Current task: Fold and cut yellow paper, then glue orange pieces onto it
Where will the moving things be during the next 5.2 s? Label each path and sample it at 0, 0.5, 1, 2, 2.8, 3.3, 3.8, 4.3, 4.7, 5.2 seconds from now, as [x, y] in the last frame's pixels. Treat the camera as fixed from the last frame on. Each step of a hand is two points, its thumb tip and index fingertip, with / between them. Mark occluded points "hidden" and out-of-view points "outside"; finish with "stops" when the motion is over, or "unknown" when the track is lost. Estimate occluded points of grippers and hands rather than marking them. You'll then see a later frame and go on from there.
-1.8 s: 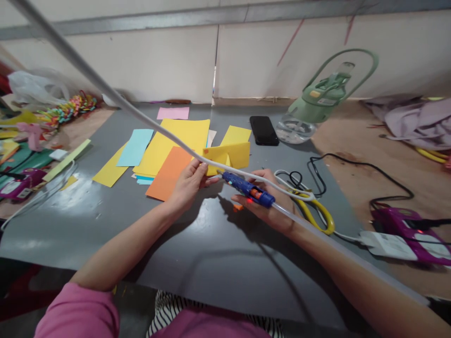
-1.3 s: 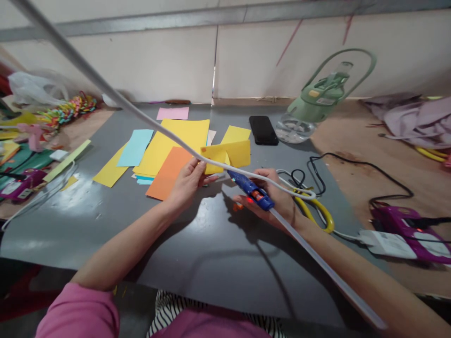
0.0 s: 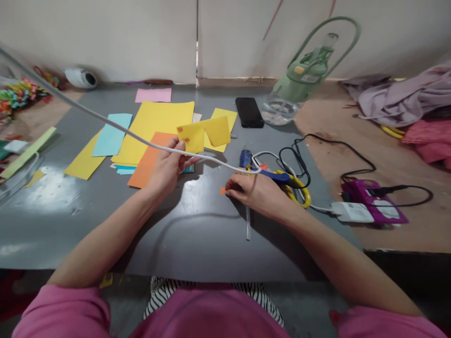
folded yellow paper craft: [203, 135] [211, 141] [215, 144] [212, 141] [212, 144] [218, 142] [211, 146] [214, 148] [209, 165] [198, 171]
left hand: [189, 138]/[189, 140] [196, 144]/[196, 146] [203, 146]/[202, 148] [198, 145]/[198, 144] [210, 160]/[206, 150] [213, 157]/[209, 149] [206, 156]/[204, 152] [182, 135]/[184, 134] [175, 124]/[174, 147] [204, 159]/[201, 159]
right hand: [227, 190]/[230, 192] [217, 172]/[221, 176] [209, 157]/[213, 161] [214, 152]/[224, 158] [213, 155]/[217, 162] [215, 151]/[222, 160] [220, 147]/[223, 156] [228, 140]/[228, 135] [220, 153]/[221, 144] [226, 170]/[226, 172]

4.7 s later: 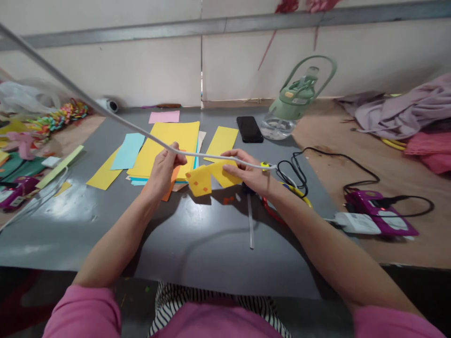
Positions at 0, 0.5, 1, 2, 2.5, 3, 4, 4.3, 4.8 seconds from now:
blue hot glue gun: [247, 189] [247, 189] [247, 189] [247, 189] [247, 189] [247, 189] [250, 187] [253, 186] [236, 189]
folded yellow paper craft: [213, 177] [203, 182] [205, 186] [206, 189] [201, 187] [202, 188] [202, 190] [203, 188] [205, 186]
left hand: [183, 142]/[182, 161] [208, 171]/[206, 171] [209, 174]/[208, 173] [209, 177]/[212, 179] [204, 173]/[208, 176] [204, 176]/[209, 178] [207, 177]/[209, 180] [203, 180]/[211, 178] [201, 179]/[213, 172]
right hand: [222, 166]/[223, 158] [228, 181]/[228, 183] [236, 198]/[234, 200] [227, 179]/[230, 181] [230, 186]/[232, 189] [264, 191]/[260, 178] [258, 196]/[254, 189] [260, 196]/[255, 187] [235, 203]/[232, 194]

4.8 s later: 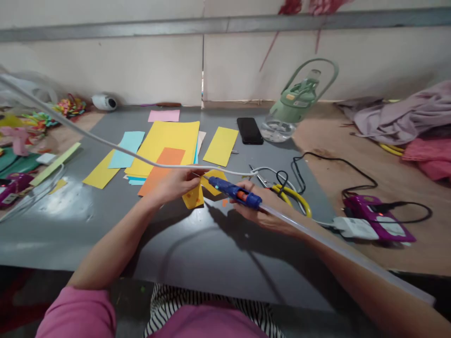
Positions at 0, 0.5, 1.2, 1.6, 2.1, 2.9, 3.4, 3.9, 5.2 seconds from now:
blue hot glue gun: [236, 192] [233, 198] [230, 200] [230, 199] [231, 199] [231, 200] [232, 200] [244, 197] [250, 177]
right hand: [233, 206]/[231, 196] [234, 206]/[232, 199] [230, 207]/[233, 208] [230, 207]/[234, 209] [230, 205]/[236, 210] [230, 206]/[234, 209] [231, 206]/[236, 209] [237, 204]/[238, 204] [237, 205]/[238, 205]

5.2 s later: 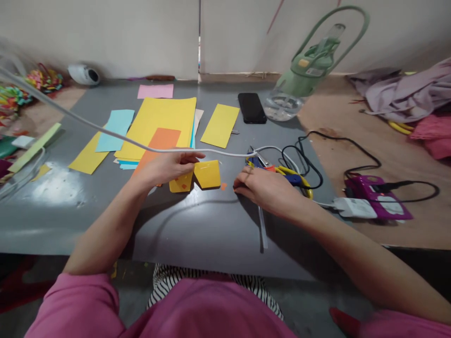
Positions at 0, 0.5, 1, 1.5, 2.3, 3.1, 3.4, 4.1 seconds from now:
small orange paper piece: hidden hidden hidden [217, 175] hidden hidden hidden [198, 173]
left hand: [195, 166]/[204, 157] [196, 165]/[205, 158] [195, 166]/[206, 158] [197, 166]/[207, 158] [199, 168]/[207, 164] [197, 168]/[202, 160] [198, 166]/[199, 166] [198, 167]/[188, 171]
right hand: [238, 188]/[238, 188] [236, 181]/[238, 184] [240, 185]/[241, 187] [223, 175]/[222, 177] [207, 163]/[204, 163] [229, 167]/[227, 168] [235, 176]/[233, 180] [227, 172]/[225, 176]

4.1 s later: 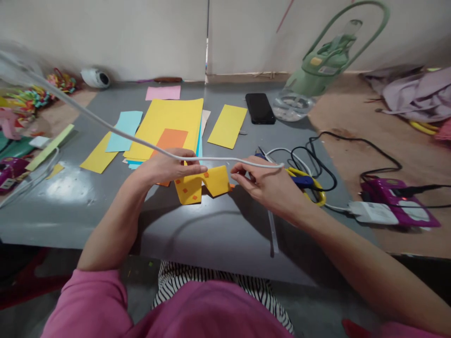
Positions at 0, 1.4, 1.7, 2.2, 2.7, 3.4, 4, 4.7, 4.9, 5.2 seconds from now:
left hand: [205, 168]/[195, 172] [201, 175]/[201, 178] [210, 175]/[199, 181] [210, 175]/[207, 179] [211, 173]/[209, 177] [212, 174]/[209, 177] [212, 175]/[211, 178] stops
right hand: [235, 173]/[233, 178] [232, 163]/[227, 161] [275, 163]/[268, 166] [232, 186]/[223, 179] [223, 184]/[214, 175] [222, 182]/[216, 173] [221, 175]/[218, 173] [220, 177]/[221, 180] [220, 177]/[221, 181] [220, 176]/[219, 176]

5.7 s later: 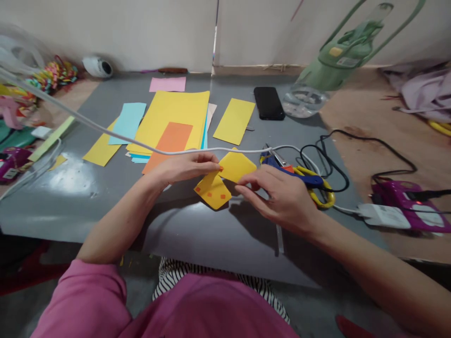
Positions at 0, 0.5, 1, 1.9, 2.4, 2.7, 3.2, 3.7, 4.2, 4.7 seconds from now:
folded yellow paper craft: [224, 178] [222, 183] [216, 187] [216, 189] [217, 190] [217, 190] [220, 184] [221, 185] [216, 189] [219, 190]
small orange paper piece: [221, 168] [224, 174] [223, 175] [221, 178] [224, 179] [224, 178] [227, 172] [227, 173] hidden hidden
left hand: [224, 166]/[216, 172] [223, 175]/[221, 178] [221, 174]/[220, 180] [217, 177]/[217, 184] [225, 178]/[219, 183] [225, 175]/[221, 181] [227, 171]/[223, 172] [229, 172]/[224, 174] [223, 175]/[221, 182] [223, 174]/[221, 181]
right hand: [238, 187]/[238, 187] [233, 177]/[232, 174] [226, 174]/[225, 174] [233, 164]/[228, 164] [231, 176]/[230, 176] [231, 177]/[229, 179] [229, 174]/[231, 173] [230, 174]/[229, 176] [228, 178]/[226, 182] [228, 176]/[229, 179]

